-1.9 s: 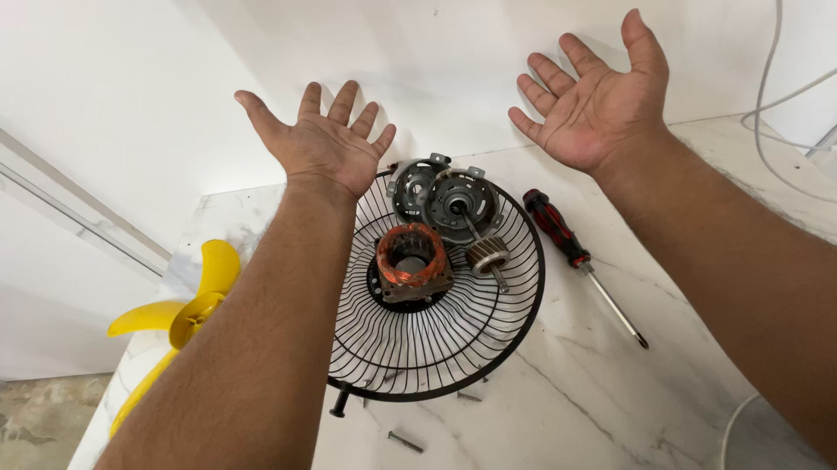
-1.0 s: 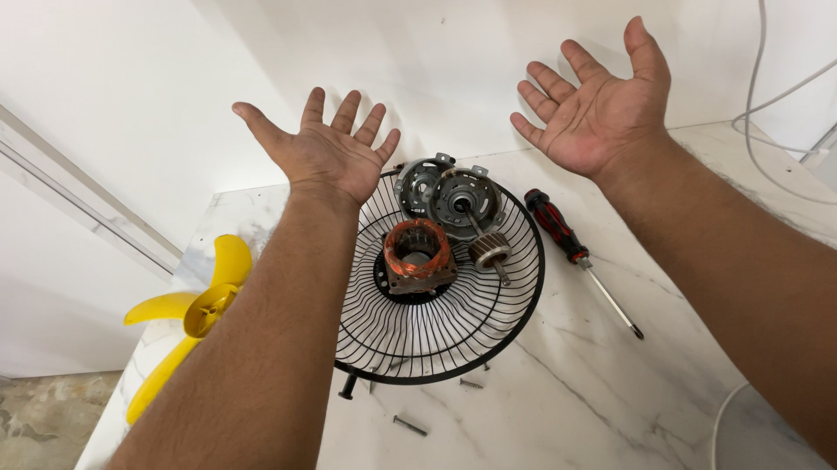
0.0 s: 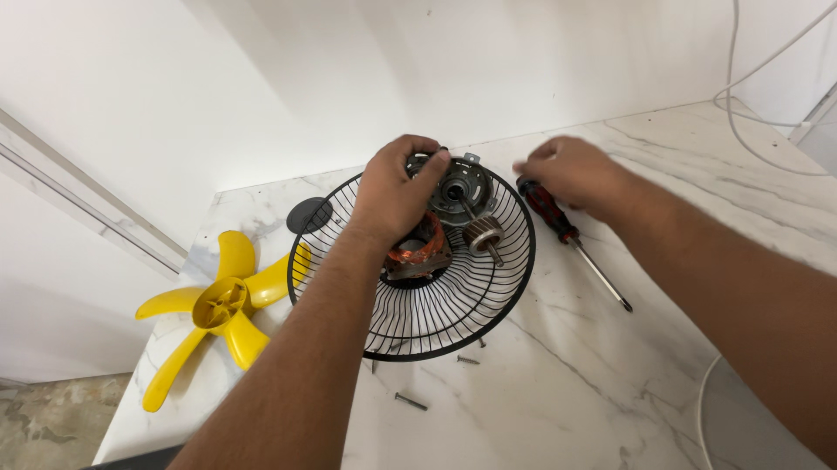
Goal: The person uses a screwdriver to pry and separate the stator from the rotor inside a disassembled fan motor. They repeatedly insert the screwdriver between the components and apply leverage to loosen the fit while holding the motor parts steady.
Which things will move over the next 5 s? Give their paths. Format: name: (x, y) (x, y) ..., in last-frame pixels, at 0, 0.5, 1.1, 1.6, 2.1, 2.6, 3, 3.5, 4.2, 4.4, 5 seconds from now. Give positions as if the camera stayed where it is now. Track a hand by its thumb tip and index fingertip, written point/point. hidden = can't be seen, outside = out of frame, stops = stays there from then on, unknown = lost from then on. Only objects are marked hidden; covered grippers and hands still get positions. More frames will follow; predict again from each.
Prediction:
red and black screwdriver: (570, 236) (559, 232) (581, 157) (492, 148) (481, 156) (474, 157) (468, 145) (476, 147) (483, 144) stops
copper-wound motor stator: (417, 247) (417, 247) (417, 247) (425, 246) (427, 243) (431, 241) (435, 235) (437, 228) (436, 222) stops
left hand: (446, 156)/(436, 154) (463, 195)/(437, 158) (412, 157)/(411, 168) (424, 174)/(432, 199) (421, 174)/(428, 203) (433, 180)/(427, 205) (436, 175)/(426, 199) (438, 169)/(429, 193) (433, 159)/(424, 197) stops
right hand: (512, 168)/(529, 168) (517, 191)/(540, 184) (584, 55)/(564, 85) (530, 60)/(508, 58) (525, 73)/(501, 59) (506, 83)/(488, 62) (483, 111)/(479, 47) (484, 109)/(477, 85) (483, 106)/(496, 66) (482, 111)/(498, 55) (486, 117)/(521, 60)

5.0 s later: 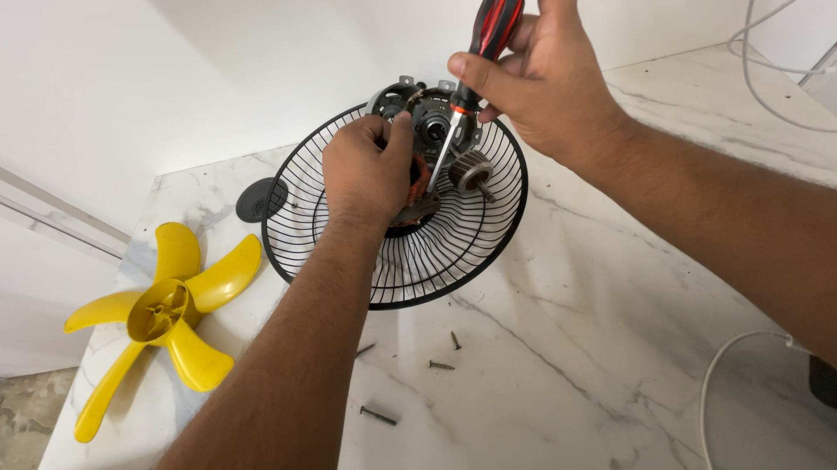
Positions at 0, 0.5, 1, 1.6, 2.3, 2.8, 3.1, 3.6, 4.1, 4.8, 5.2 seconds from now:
copper-wound motor stator: (416, 185) (400, 181) (394, 179) (399, 180) stops
left hand: (403, 117)/(400, 157) (410, 215)/(398, 132) (421, 204)/(382, 147) (428, 212)/(385, 147) (427, 211)/(382, 145) (425, 212)/(381, 147) (426, 212)/(382, 148) (425, 215)/(377, 148) (425, 216)/(383, 155) stops
right hand: (469, 62)/outside (476, 48)/(508, 1) (476, 58)/(511, 1) (473, 48)/(510, 3) (462, 54)/outside (476, 52)/outside (476, 60)/outside (490, 60)/outside (476, 70)/(523, 1) (464, 62)/outside (495, 66)/(520, 9)

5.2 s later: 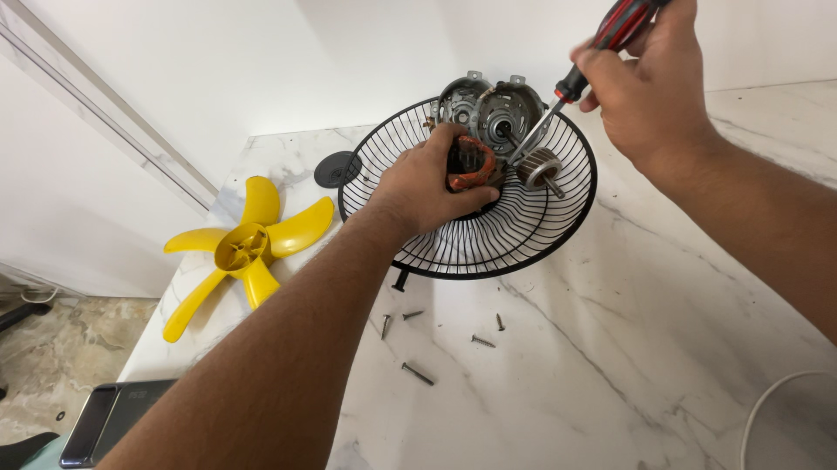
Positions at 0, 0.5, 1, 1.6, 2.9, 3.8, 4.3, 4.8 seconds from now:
left hand: (495, 201)/(458, 136) (499, 204)/(465, 137) (477, 210)/(438, 153) (475, 207)/(435, 147) (475, 211)/(440, 138) stops
right hand: (593, 57)/(630, 4) (588, 55)/outside (586, 60)/(636, 1) (581, 63)/(628, 8) (592, 73)/(623, 21) (594, 67)/(604, 25) (580, 67)/(608, 43) (589, 71)/(583, 54)

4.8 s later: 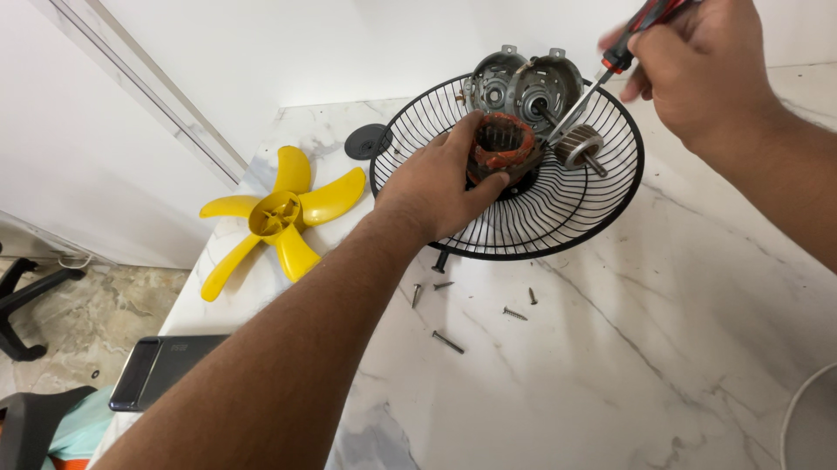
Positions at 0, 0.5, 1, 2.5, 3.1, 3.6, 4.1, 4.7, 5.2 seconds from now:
right hand: (639, 35)/(632, 16) (621, 29)/outside (642, 45)/(632, 45) (607, 47)/(616, 52) (623, 35)/(612, 31) (619, 42)/(612, 55) (621, 32)/(611, 44) (608, 32)/(613, 45) (616, 29)/(617, 40)

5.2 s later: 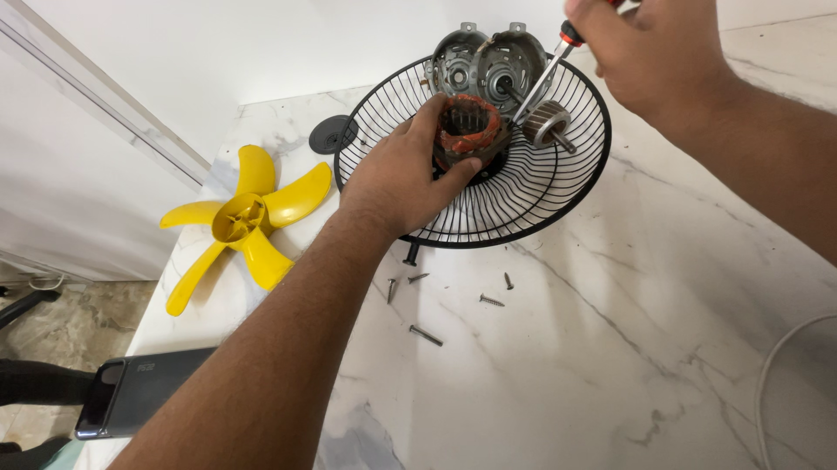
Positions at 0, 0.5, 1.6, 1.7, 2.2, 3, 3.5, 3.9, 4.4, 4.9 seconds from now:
right hand: (576, 2)/(578, 13) outside/(570, 8) (582, 7)/(576, 15) (568, 3)/(575, 19) (567, 7)/(576, 21) (577, 11)/(564, 12) (578, 14)/(569, 8) (577, 12)/(571, 1) (578, 16)/(564, 19) (573, 22)/(565, 31)

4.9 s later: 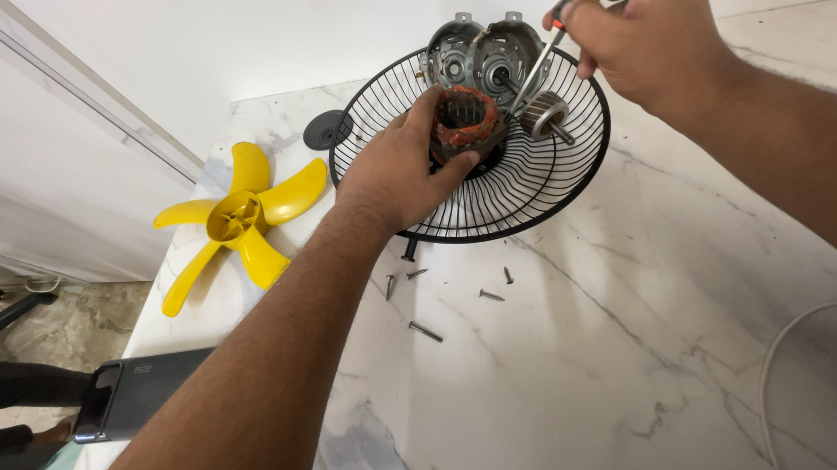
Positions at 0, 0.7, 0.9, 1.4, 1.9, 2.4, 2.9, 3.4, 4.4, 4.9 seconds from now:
right hand: (569, 9)/(562, 19) outside/(557, 6) (559, 4)/(569, 22) outside/(572, 11) outside/(562, 5) outside (566, 7)/(563, 4) (560, 2)/(562, 8) stops

